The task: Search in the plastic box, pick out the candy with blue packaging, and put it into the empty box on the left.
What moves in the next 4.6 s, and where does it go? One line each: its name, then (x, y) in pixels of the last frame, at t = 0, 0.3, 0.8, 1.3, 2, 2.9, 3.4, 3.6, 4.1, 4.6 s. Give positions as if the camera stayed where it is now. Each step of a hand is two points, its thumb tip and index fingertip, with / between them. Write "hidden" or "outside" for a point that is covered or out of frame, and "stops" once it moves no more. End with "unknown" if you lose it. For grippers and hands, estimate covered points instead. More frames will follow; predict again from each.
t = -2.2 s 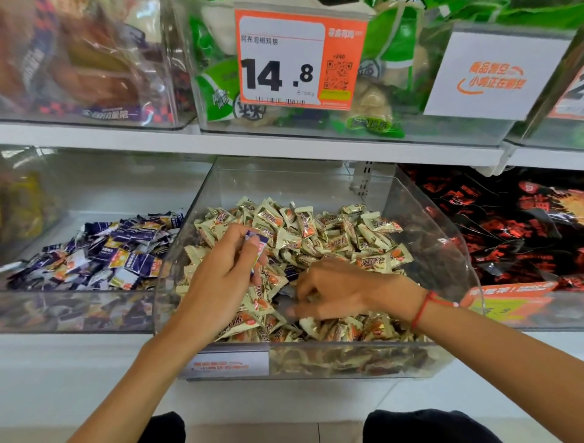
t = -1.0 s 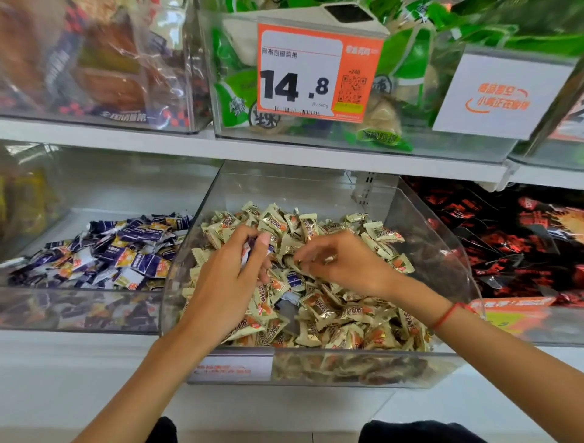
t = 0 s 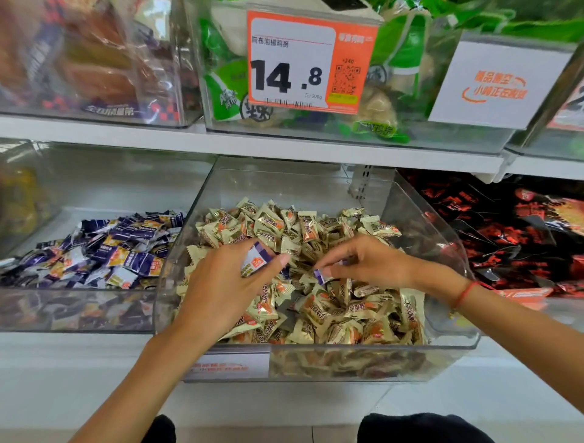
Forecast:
blue wrapped candy: (256, 258) (255, 256) (254, 256) (101, 224) hidden hidden hidden hidden hidden hidden
blue wrapped candy: (322, 274) (316, 283) (306, 296) (226, 238) hidden hidden hidden hidden hidden hidden
blue wrapped candy: hidden hidden hidden hidden hidden (281, 270) (297, 253) (282, 239) (261, 243) (254, 238)
left hand: (287, 255)/(269, 271) (286, 252)/(270, 271) (287, 252)/(271, 271) (135, 201)/(123, 230) (177, 260)/(182, 223) (281, 271)/(288, 236) (296, 256)/(296, 221) (284, 250)/(283, 232) (263, 252)/(263, 233) (256, 243)/(251, 229)
right hand: (322, 273)/(310, 270) (297, 269)/(290, 275) (302, 304)/(289, 293) (198, 247)/(195, 236) (197, 239)/(167, 211) (287, 280)/(270, 256) (302, 256)/(296, 248) (288, 256)/(282, 247) (290, 303)/(260, 279) (297, 259)/(287, 255)

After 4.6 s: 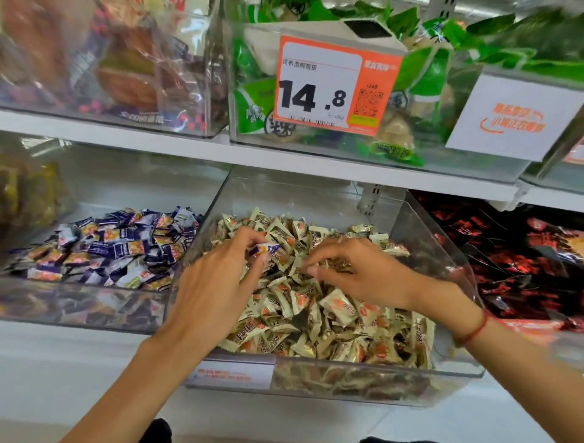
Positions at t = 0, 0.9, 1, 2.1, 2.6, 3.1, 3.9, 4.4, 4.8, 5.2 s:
blue wrapped candy: (265, 248) (263, 250) (263, 249) (278, 249) (173, 207) hidden hidden hidden hidden hidden
blue wrapped candy: hidden hidden hidden (303, 272) (196, 209) hidden hidden hidden hidden hidden
left hand: (267, 254)/(262, 240) (266, 252)/(263, 237) (266, 251)/(263, 237) (279, 247)/(288, 228) (177, 206)/(178, 196) (147, 225)/(149, 207) (282, 291)/(291, 265) (199, 231)/(187, 222) (148, 231)/(149, 214) (188, 284)/(194, 237)
right hand: (306, 273)/(296, 268) (270, 306)/(254, 287) (277, 308)/(255, 285) (319, 282)/(309, 288) (194, 207)/(182, 214) (204, 227)/(195, 215) (290, 303)/(289, 306) (231, 220)/(213, 233) (217, 306)/(202, 264) (241, 332)/(212, 302)

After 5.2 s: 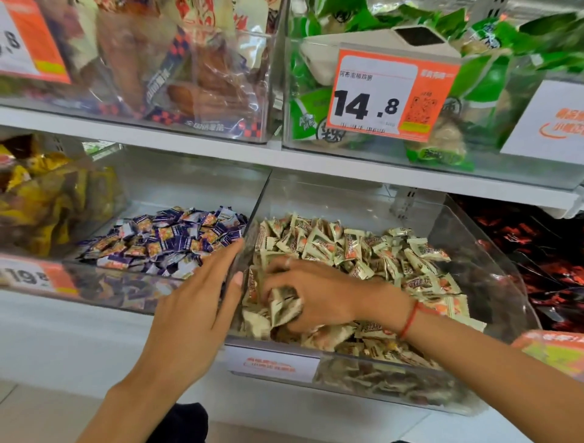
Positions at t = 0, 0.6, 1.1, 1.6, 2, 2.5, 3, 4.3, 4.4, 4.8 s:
left hand: (243, 278)/(247, 235) (243, 279)/(250, 242) (241, 275)/(245, 241) (240, 276)/(247, 240) (242, 274)/(247, 241) (241, 277)/(246, 241) (240, 277)/(245, 244) (242, 277)/(245, 243) (242, 280)/(245, 245) (278, 275)/(281, 256)
right hand: (285, 326)/(258, 296) (370, 290)/(349, 261) (342, 367)/(290, 327) (335, 314)/(313, 280) (384, 279)/(369, 235) (263, 336)/(254, 309) (382, 327)/(364, 305) (300, 316)/(281, 292) (302, 311)/(282, 289) (322, 293)/(311, 291)

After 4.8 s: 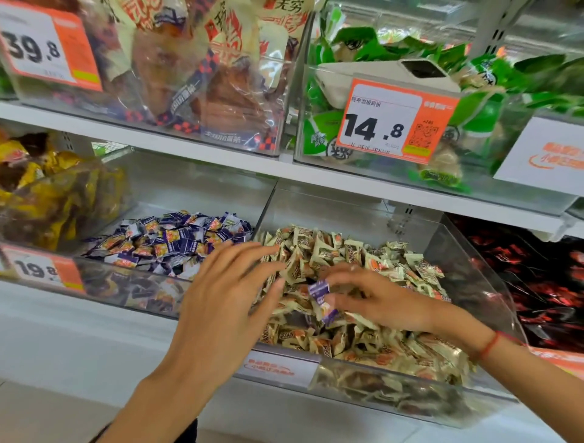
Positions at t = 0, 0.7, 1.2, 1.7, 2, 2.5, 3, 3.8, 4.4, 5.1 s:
blue wrapped candy: (322, 301) (257, 245) (260, 244) (256, 248) (261, 246) (265, 248) (265, 248) (266, 244) (215, 246) (218, 249)
blue wrapped candy: hidden hidden hidden hidden hidden hidden (315, 326) (292, 269) hidden hidden
left hand: (282, 280)/(285, 263) (262, 259)/(257, 236) (263, 260)/(256, 236) (262, 257)/(251, 234) (263, 260)/(256, 238) (269, 263)/(261, 243) (268, 259)/(261, 238) (272, 249)/(280, 246) (227, 250)/(222, 242) (229, 248)/(225, 244)
right hand: (322, 300)/(311, 298) (302, 323)/(276, 298) (380, 273)/(375, 262) (331, 321)/(313, 306) (377, 272)/(363, 249) (310, 310)/(304, 305) (325, 320)/(296, 319) (304, 272)/(289, 262) (256, 321)/(251, 288) (302, 333)/(293, 323)

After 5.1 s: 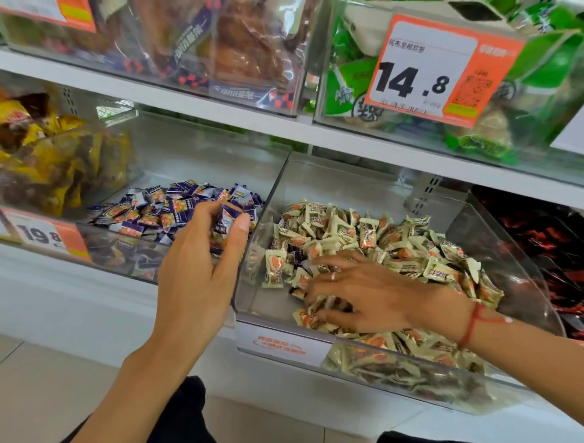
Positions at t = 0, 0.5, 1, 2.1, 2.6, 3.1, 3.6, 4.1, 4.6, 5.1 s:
blue wrapped candy: (229, 219) (239, 220) (239, 221) (202, 208) hidden hidden hidden hidden hidden hidden
blue wrapped candy: hidden hidden (319, 277) (294, 242) hidden hidden hidden hidden hidden hidden
pile of beige wrapped candies: (379, 279) (372, 279) (372, 279) (372, 279) (372, 279) (378, 275) (390, 285) (410, 286) (375, 274) (371, 278)
left hand: (241, 218)/(237, 214) (254, 221)/(249, 215) (254, 222)/(251, 215) (218, 206)/(217, 203) (212, 192)/(213, 178) (274, 246)/(280, 217) (332, 277)/(337, 260) (315, 300)/(311, 296) (263, 242)/(262, 212) (261, 259)/(266, 221)
right hand: (315, 312)/(305, 301) (295, 284)/(295, 277) (310, 274)/(306, 276) (293, 250)/(276, 230) (264, 188)/(249, 174) (320, 290)/(306, 270) (400, 313)/(371, 303) (349, 267)/(337, 263) (334, 309)/(320, 304) (299, 286)/(308, 279)

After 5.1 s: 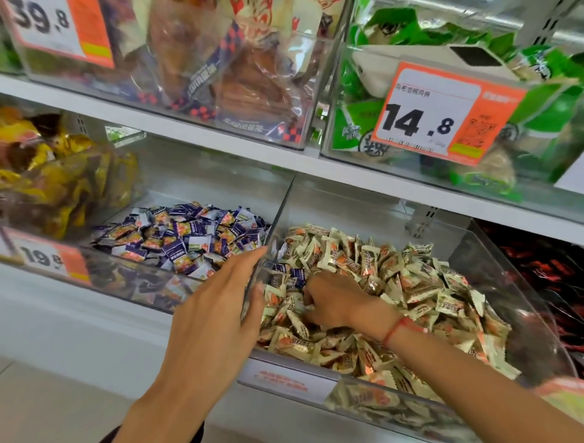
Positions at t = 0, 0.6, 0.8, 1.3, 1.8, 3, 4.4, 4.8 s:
blue wrapped candy: hidden (297, 276) (278, 257) (250, 250) (267, 252) (200, 230) hidden hidden
blue wrapped candy: hidden hidden hidden (321, 301) hidden (299, 243) hidden hidden
blue wrapped candy: hidden hidden hidden hidden hidden hidden (325, 287) (375, 268)
left hand: (265, 289)/(270, 250) (312, 283)/(304, 253) (294, 263)/(285, 229) (258, 256)/(255, 219) (263, 242)/(273, 212) (197, 231)/(202, 214) (290, 267)/(304, 244) (327, 296)/(331, 273)
right hand: (301, 313)/(310, 305) (303, 294)/(291, 275) (318, 282)/(309, 264) (315, 304)/(308, 300) (282, 268)/(286, 246) (294, 249)/(301, 231) (328, 285)/(320, 271) (379, 261)/(371, 251)

